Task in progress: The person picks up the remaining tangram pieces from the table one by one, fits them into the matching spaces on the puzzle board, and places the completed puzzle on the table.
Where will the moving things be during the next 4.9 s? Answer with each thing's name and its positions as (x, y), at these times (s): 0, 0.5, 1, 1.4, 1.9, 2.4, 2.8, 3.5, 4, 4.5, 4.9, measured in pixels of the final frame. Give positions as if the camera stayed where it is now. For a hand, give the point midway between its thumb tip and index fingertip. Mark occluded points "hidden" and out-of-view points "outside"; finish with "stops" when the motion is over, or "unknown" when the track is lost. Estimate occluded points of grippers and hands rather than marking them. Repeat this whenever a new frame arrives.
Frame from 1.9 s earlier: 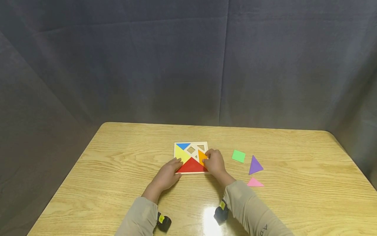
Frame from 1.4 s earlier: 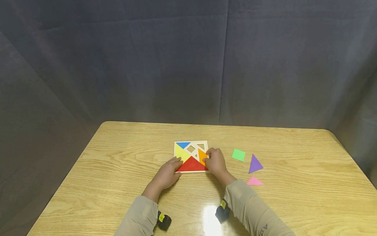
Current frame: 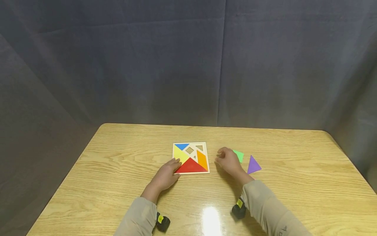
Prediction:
right hand: (215, 153) (222, 152) (227, 151) (231, 152) stops

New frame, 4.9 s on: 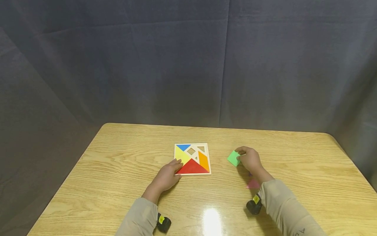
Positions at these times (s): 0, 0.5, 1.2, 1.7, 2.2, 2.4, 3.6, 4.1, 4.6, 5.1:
green square tangram piece: (234, 158) (233, 157) (228, 158) (226, 158) (223, 157) (221, 157) (214, 155) (212, 154) (209, 151) (208, 151)
right hand: (235, 152) (233, 152) (230, 153) (228, 153) (225, 152) (224, 151) (216, 150) (214, 149) (212, 147) (210, 146)

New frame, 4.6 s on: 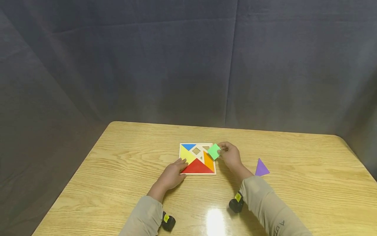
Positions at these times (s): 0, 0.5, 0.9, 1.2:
green square tangram piece: (214, 151) (213, 151) (208, 150) (205, 150)
right hand: (217, 147) (215, 146) (211, 145) (208, 145)

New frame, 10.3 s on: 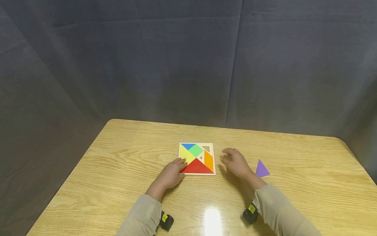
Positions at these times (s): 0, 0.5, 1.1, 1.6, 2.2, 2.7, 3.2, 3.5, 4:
right hand: (220, 153) (225, 155) (230, 158) (233, 160) (238, 164) (241, 166) (244, 168) (247, 171) (250, 174)

